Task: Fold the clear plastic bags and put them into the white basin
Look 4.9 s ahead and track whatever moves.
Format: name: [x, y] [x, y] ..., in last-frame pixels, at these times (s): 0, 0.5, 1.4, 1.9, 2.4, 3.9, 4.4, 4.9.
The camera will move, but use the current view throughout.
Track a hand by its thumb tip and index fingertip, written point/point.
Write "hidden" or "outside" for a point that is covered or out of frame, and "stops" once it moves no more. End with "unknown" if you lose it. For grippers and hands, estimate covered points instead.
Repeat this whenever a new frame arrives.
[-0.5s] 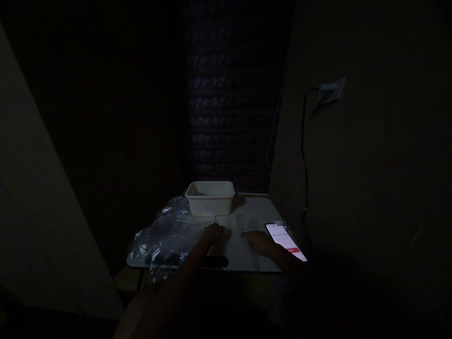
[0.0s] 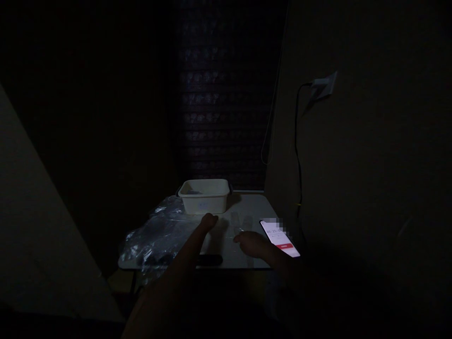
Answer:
right hand: [242, 246]/[233, 243] [245, 242]/[240, 243] [221, 239]/[217, 239] [244, 232]/[237, 231] [244, 233]/[241, 233] [235, 229]/[233, 231] stops

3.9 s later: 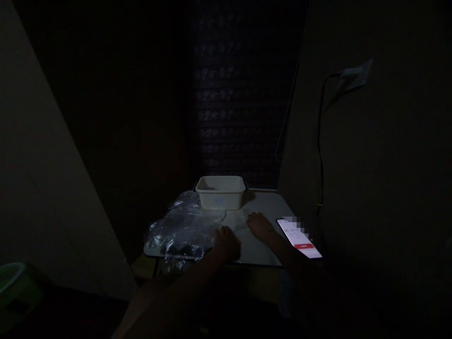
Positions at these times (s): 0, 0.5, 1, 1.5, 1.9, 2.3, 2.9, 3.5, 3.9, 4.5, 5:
clear plastic bag: [246, 237] [247, 238] [247, 238] [250, 239] [251, 239] [251, 239] [251, 239] [255, 237] [255, 236] [253, 232] [254, 229]
left hand: [239, 243]/[233, 232] [241, 238]/[235, 228] [239, 234]/[237, 226] [248, 239]/[239, 228] [250, 239]/[241, 228] [249, 240]/[241, 228] [248, 239]/[244, 229] [245, 268]/[253, 244] [243, 241]/[248, 242] [235, 237]/[237, 235] [237, 237]/[238, 241]
right hand: [251, 225]/[249, 227] [253, 225]/[251, 227] [254, 225]/[252, 226] [258, 226]/[256, 227] [249, 234]/[245, 225] [249, 238]/[247, 228] [252, 238]/[250, 226] [284, 254]/[268, 235] [275, 257]/[266, 238] [269, 232]/[268, 236] [271, 236]/[271, 237]

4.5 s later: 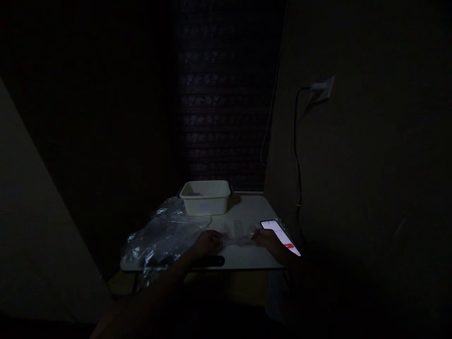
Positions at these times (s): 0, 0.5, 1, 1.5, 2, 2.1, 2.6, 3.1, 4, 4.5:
left hand: [219, 243]/[222, 241] [222, 243]/[223, 247] [223, 245]/[223, 244] [221, 246]/[222, 243] [218, 249]/[215, 245] [217, 246]/[214, 242] [240, 248]/[238, 233] [241, 249]/[227, 233] [236, 247]/[226, 233] [235, 240]/[231, 228]
right hand: [252, 236]/[252, 240] [254, 239]/[255, 241] [254, 242]/[255, 234] [254, 243]/[254, 233] [255, 245]/[253, 235] [255, 245]/[253, 236] [235, 240]/[230, 232] [240, 244]/[238, 232] [240, 245]/[239, 232] [244, 233]/[242, 226]

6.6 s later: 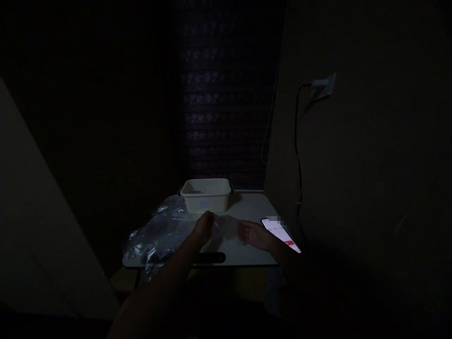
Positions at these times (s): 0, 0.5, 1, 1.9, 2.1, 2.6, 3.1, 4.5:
clear plastic bag: [228, 230] [232, 234] [234, 232] [237, 234] [237, 235] stops
left hand: [215, 215]/[220, 219] [221, 228]/[222, 227] unknown
right hand: [244, 223]/[240, 225] [246, 226]/[244, 226] [248, 229]/[244, 226] [252, 228]/[248, 223] [253, 227]/[249, 221] [244, 231]/[240, 224] [238, 243]/[238, 231] [236, 244]/[233, 231]

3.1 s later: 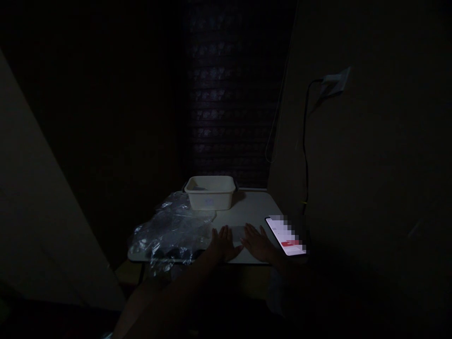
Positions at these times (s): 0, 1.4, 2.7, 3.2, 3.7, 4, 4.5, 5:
left hand: [243, 246]/[231, 231] [241, 238]/[237, 229] [243, 243]/[237, 228] [244, 245]/[236, 229] [245, 244]/[236, 229] [244, 236]/[242, 227] [246, 241]/[242, 230] [238, 241]/[234, 232]
right hand: [242, 241]/[242, 229] [240, 242]/[237, 229] [239, 234]/[236, 224] [242, 239]/[241, 228] [249, 235]/[251, 227] [244, 236]/[240, 226] [243, 243]/[238, 231] [247, 241]/[246, 229]

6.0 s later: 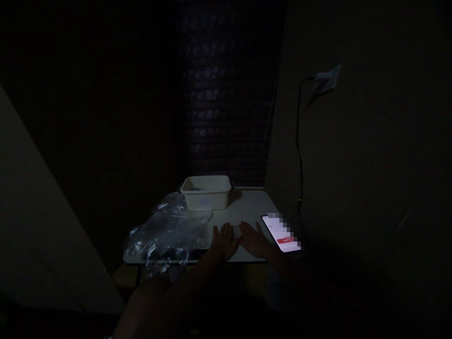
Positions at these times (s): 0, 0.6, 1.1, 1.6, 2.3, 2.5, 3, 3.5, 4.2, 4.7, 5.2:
clear plastic bag: [237, 234] [239, 233] [237, 234] [232, 222] [236, 217] [236, 216] [237, 221] [240, 232] [238, 239] stops
left hand: [239, 238]/[233, 228] [231, 231]/[226, 230] [225, 226]/[225, 228] [229, 217]/[229, 222] [230, 215]/[231, 215] [227, 217]/[229, 217] [225, 218]/[230, 218] [230, 224]/[231, 227] [247, 258]/[236, 232] [248, 264]/[239, 231] unknown
right hand: [240, 239]/[238, 227] [248, 229]/[246, 229] [245, 223]/[244, 225] unknown

